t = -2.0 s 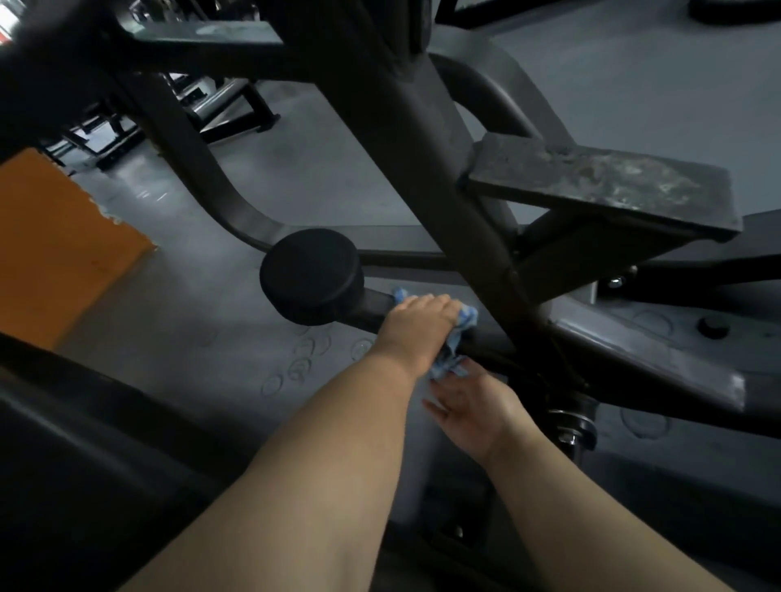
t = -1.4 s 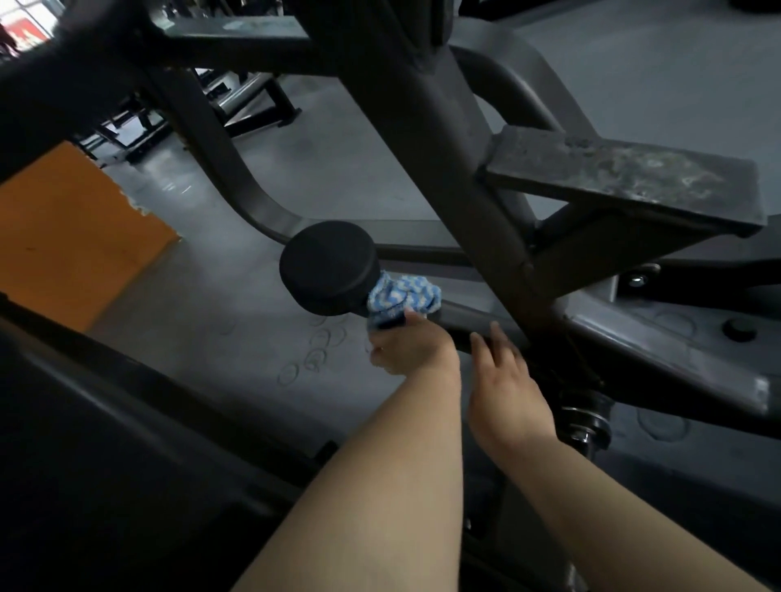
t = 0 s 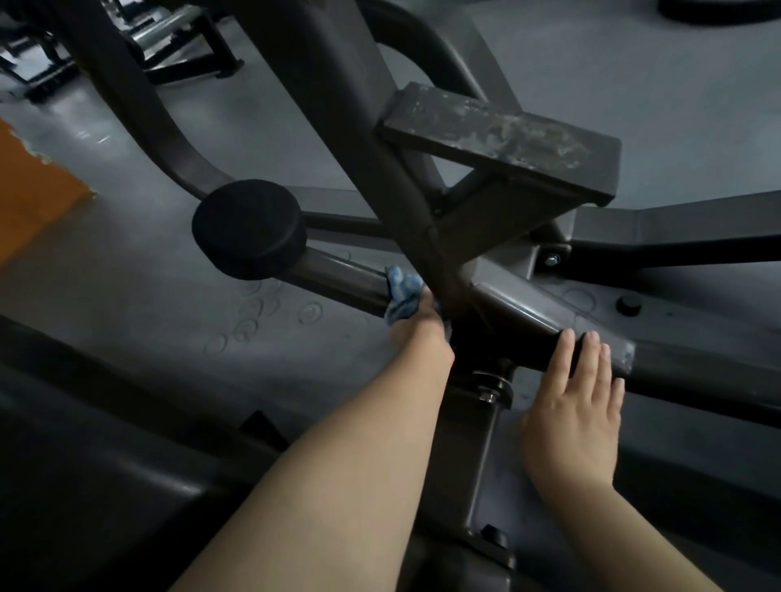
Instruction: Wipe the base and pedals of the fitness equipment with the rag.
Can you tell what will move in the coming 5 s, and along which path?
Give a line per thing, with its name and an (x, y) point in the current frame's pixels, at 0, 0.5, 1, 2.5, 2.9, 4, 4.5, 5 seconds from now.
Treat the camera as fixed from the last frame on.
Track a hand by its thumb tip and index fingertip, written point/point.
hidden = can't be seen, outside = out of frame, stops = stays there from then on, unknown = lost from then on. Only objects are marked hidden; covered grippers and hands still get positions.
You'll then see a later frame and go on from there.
blue and white patterned rag: (404, 294) (327, 256) (350, 265) (453, 245) (357, 233) outside outside outside
left hand: (427, 291)/(430, 301) (321, 246)/(302, 273) (353, 265)/(330, 291) (440, 213)/(451, 224) (383, 175)/(424, 223) outside outside outside
right hand: (536, 416)/(575, 336) (533, 402)/(586, 332) (539, 400)/(591, 332) (491, 354)/(507, 298) (435, 256)/(436, 237) outside outside outside

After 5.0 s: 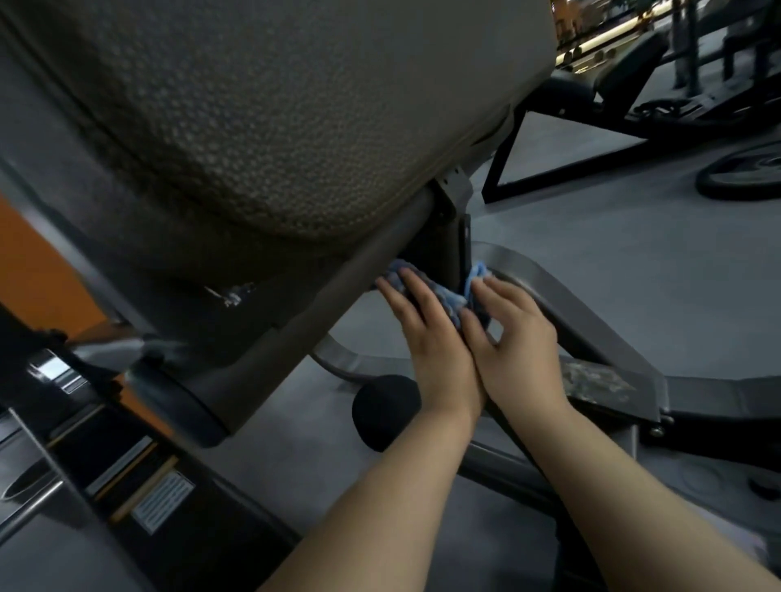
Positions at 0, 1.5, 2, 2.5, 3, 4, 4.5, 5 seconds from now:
blue and white patterned rag: (444, 293) (574, 390) (590, 448) (538, 442) (622, 486) (437, 426) (231, 397) (235, 352)
left hand: (459, 302)/(400, 262) (560, 381)/(504, 395) (591, 466)/(556, 405) (536, 438)/(485, 411) (604, 493)/(597, 498) (374, 450)/(324, 426) (166, 408)/outside (198, 445)/(112, 302)
right hand: (464, 306)/(471, 268) (629, 435)/(629, 418) (654, 486)/(651, 472) (588, 473)/(594, 453) (668, 511)/(661, 497) (543, 387)/(559, 384) (355, 271)/(363, 240) (311, 310)/(290, 267)

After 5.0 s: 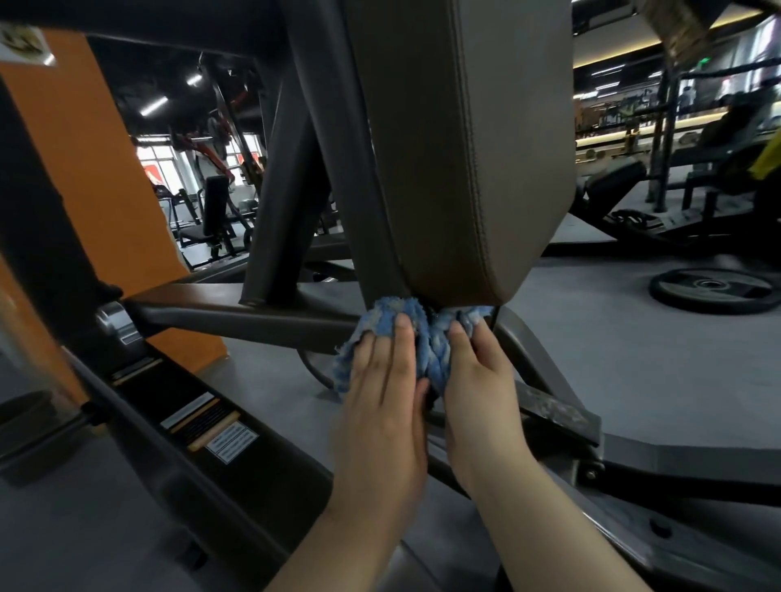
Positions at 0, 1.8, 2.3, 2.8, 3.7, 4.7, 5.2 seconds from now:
blue and white patterned rag: (421, 336) (433, 348) (448, 340) (409, 357) (392, 333) (379, 231) (329, 64)
left hand: (427, 371)/(396, 302) (374, 377)/(413, 358) (401, 365)/(425, 361) (343, 388)/(385, 358) (386, 341)/(374, 307) (391, 253)/(374, 185) (343, 81)/outside
right hand: (448, 323)/(436, 298) (449, 333)/(412, 332) (463, 324)/(430, 323) (436, 348)/(401, 339) (387, 364)/(402, 333) (384, 314)/(396, 290) (330, 117)/(355, 132)

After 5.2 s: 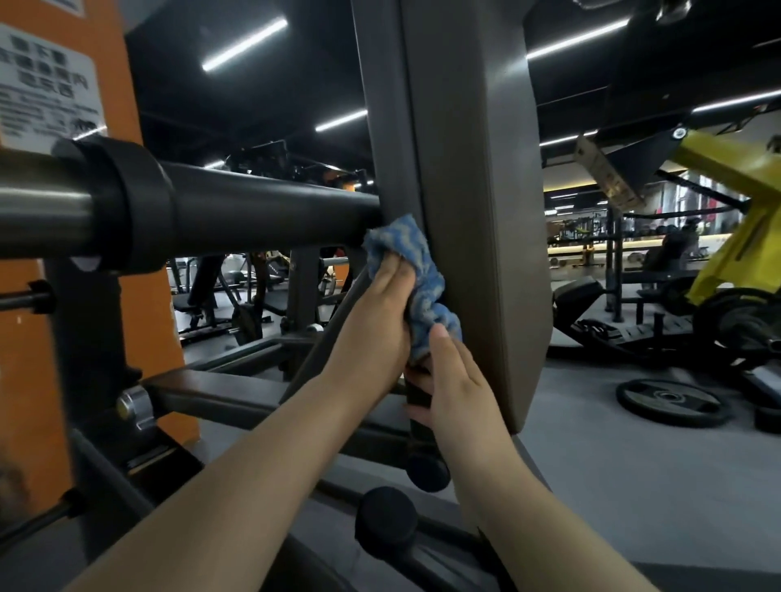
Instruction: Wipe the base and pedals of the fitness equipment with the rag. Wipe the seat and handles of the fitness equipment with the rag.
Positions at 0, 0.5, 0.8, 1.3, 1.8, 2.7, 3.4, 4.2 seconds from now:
blue and white patterned rag: (419, 281) (435, 390) (443, 458) (454, 480) (467, 464) outside outside (412, 315)
left hand: (425, 289)/(422, 240) (429, 401)/(434, 357) (424, 483)/(432, 450) (458, 508)/(453, 485) (459, 485)/(456, 461) outside outside (416, 345)/(379, 228)
right hand: (428, 324)/(425, 314) (436, 431)/(431, 402) (454, 489)/(456, 469) (483, 487)/(488, 448) (482, 443)/(476, 409) outside outside (457, 395)/(439, 377)

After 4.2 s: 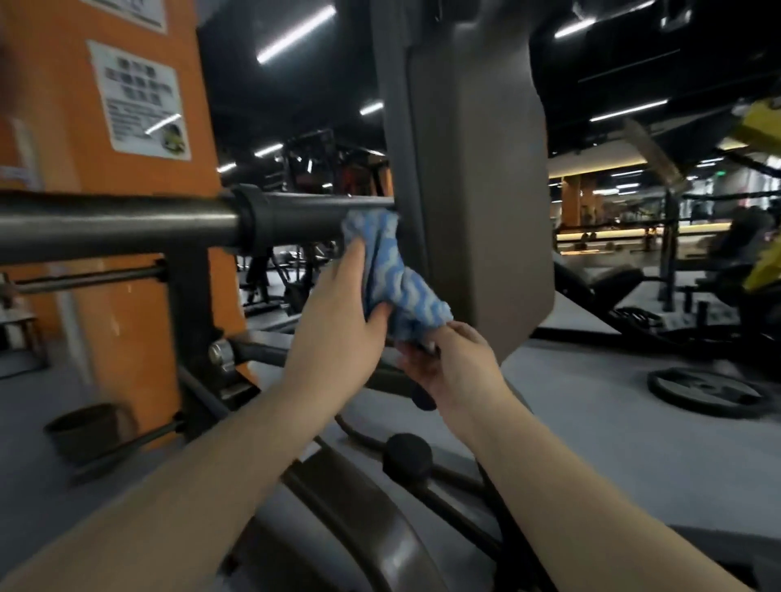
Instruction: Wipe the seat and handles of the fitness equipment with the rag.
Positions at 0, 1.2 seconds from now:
blue and white patterned rag: (393, 278) (363, 204)
left hand: (390, 292)/(372, 231) (361, 193)/(364, 208)
right hand: (419, 325)/(414, 318) (361, 191)/(375, 204)

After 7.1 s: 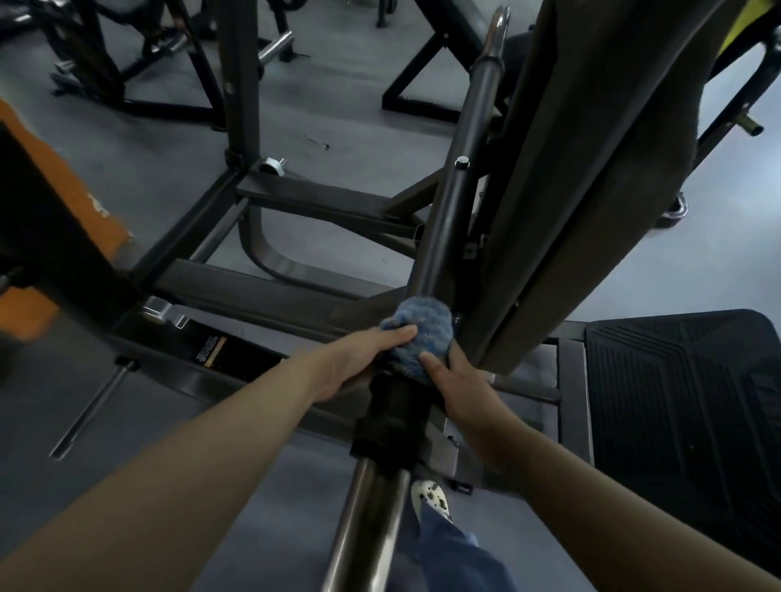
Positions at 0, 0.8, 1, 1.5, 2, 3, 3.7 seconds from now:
blue and white patterned rag: (422, 332) (416, 361) (432, 342) (430, 309) (414, 352) (417, 431) (402, 431)
left hand: (418, 334)/(426, 347) (401, 332)/(380, 310) (460, 349)/(398, 300) (424, 265)/(408, 286) (432, 334)/(395, 316) (372, 361)/(397, 409) (372, 432)/(400, 423)
right hand: (413, 356)/(416, 333) (429, 360)/(394, 380) (438, 364)/(395, 378) (428, 280)/(423, 286) (418, 355)/(413, 368) (417, 437)/(409, 445) (366, 517)/(373, 426)

